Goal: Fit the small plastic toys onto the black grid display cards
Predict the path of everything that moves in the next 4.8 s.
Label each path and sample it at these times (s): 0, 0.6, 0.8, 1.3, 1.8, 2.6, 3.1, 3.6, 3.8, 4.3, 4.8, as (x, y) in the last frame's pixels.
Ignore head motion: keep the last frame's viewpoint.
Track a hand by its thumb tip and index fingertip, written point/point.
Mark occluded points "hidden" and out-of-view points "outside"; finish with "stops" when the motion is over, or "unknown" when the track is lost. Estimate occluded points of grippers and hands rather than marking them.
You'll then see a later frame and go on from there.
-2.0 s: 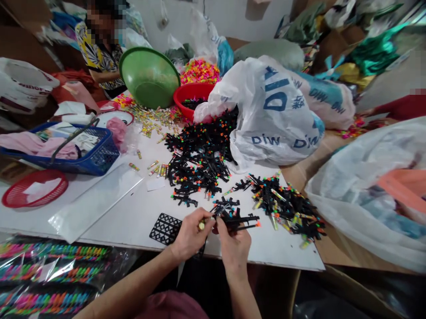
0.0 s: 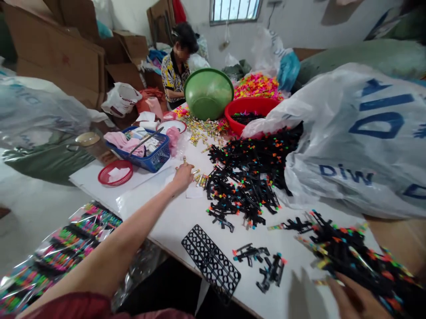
bunch of black toy guns: (264, 264) (264, 264) (261, 249) (282, 263) (325, 299) (313, 288) (295, 275) hidden hidden hidden hidden
bunch of black toy guns: hidden hidden hidden hidden hidden hidden hidden hidden hidden (256, 212) (271, 232)
handful of small gold tubes: (197, 175) (196, 179) (198, 177) (237, 246) (248, 249) (247, 256) (249, 265) (248, 255) (234, 228) (236, 214) (241, 219)
left hand: (195, 174)/(197, 169) (188, 181)/(195, 181) (192, 179)/(196, 180) (239, 237)/(238, 236) (257, 251)/(257, 250) (250, 257)/(252, 252) (251, 263)/(254, 263) (246, 253)/(250, 253) (245, 237)/(244, 229) (236, 211)/(234, 211) (240, 222)/(241, 221)

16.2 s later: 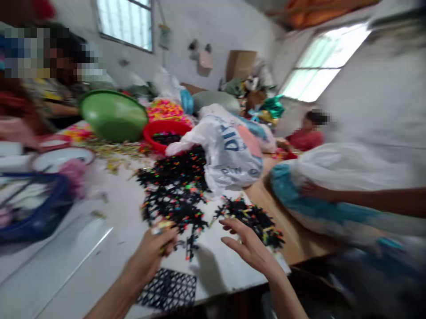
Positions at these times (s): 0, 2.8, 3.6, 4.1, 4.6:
bunch of black toy guns: hidden (217, 220) (205, 244) (203, 247) hidden
handful of small gold tubes: (162, 228) (181, 225) (172, 248) (184, 264) hidden
left hand: (180, 225)/(177, 229) (195, 230)/(188, 226) (181, 247)/(183, 238) (184, 267)/(191, 253) (139, 223)/(142, 219)
right hand: (221, 238)/(217, 222) (210, 225)/(205, 230) (187, 248)/(187, 242) (186, 253)/(185, 257) (193, 216)/(185, 209)

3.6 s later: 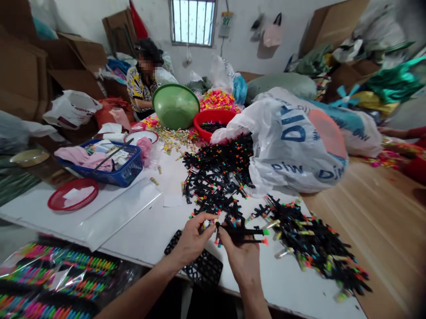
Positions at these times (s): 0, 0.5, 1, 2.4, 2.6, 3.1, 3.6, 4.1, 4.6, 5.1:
bunch of black toy guns: hidden hidden hidden hidden hidden (226, 217) (234, 228) (242, 243) stops
handful of small gold tubes: (207, 223) (216, 245) hidden hidden hidden hidden hidden hidden hidden hidden
handful of small gold tubes: hidden hidden (181, 192) hidden hidden (197, 211) (197, 219) (212, 250) (208, 241) (204, 233)
left hand: (216, 225)/(218, 219) (216, 247)/(225, 238) (183, 194)/(186, 192) (166, 166)/(161, 165) (168, 168)/(165, 167) (207, 213)/(207, 210) (209, 222)/(207, 221) (212, 248)/(216, 243) (197, 186)/(202, 195) (218, 237)/(216, 241)
right hand: (221, 228)/(222, 224) (219, 234)/(218, 239) (232, 205)/(225, 195) (235, 187)/(235, 188) (237, 178)/(234, 178) (210, 213)/(209, 212) (213, 227)/(214, 222) (221, 244)/(220, 240) unknown

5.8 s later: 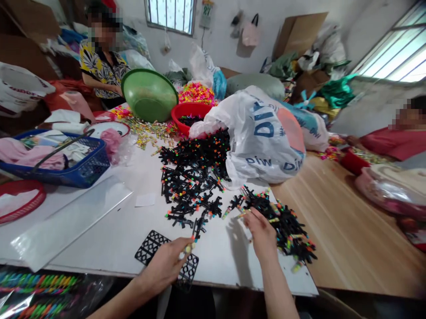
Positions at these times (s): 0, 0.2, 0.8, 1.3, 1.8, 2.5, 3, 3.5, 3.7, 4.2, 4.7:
bunch of black toy guns: hidden (215, 204) (218, 230) (220, 244) (215, 241) hidden hidden hidden hidden hidden hidden
bunch of black toy guns: hidden hidden hidden hidden hidden (216, 210) (213, 233) (214, 233) (234, 227) hidden hidden
bunch of black toy guns: hidden hidden hidden hidden hidden hidden hidden hidden hidden (207, 201) (193, 213)
handful of small gold tubes: (186, 251) (173, 239) (181, 224) (185, 236) (185, 253) (179, 222) (181, 234) (185, 245) (185, 239) (177, 225) (171, 215)
left hand: (190, 249)/(197, 242) (173, 242)/(180, 230) (188, 226)/(189, 220) (192, 238)/(195, 232) (192, 253)/(200, 245) (184, 223)/(187, 217) (187, 233)/(189, 229) (189, 245)/(193, 243) (189, 238)/(194, 227) (183, 228)/(185, 221) (173, 215)/(179, 217)
right hand: (245, 213)/(244, 206) (223, 201)/(214, 197) (193, 232)/(196, 226) (197, 239)/(199, 234) (194, 240)/(194, 242) (202, 217)/(204, 215) (194, 230)/(197, 229) (194, 233)/(196, 235) (224, 225)/(221, 225) (216, 199)/(211, 199) (181, 221)/(180, 220)

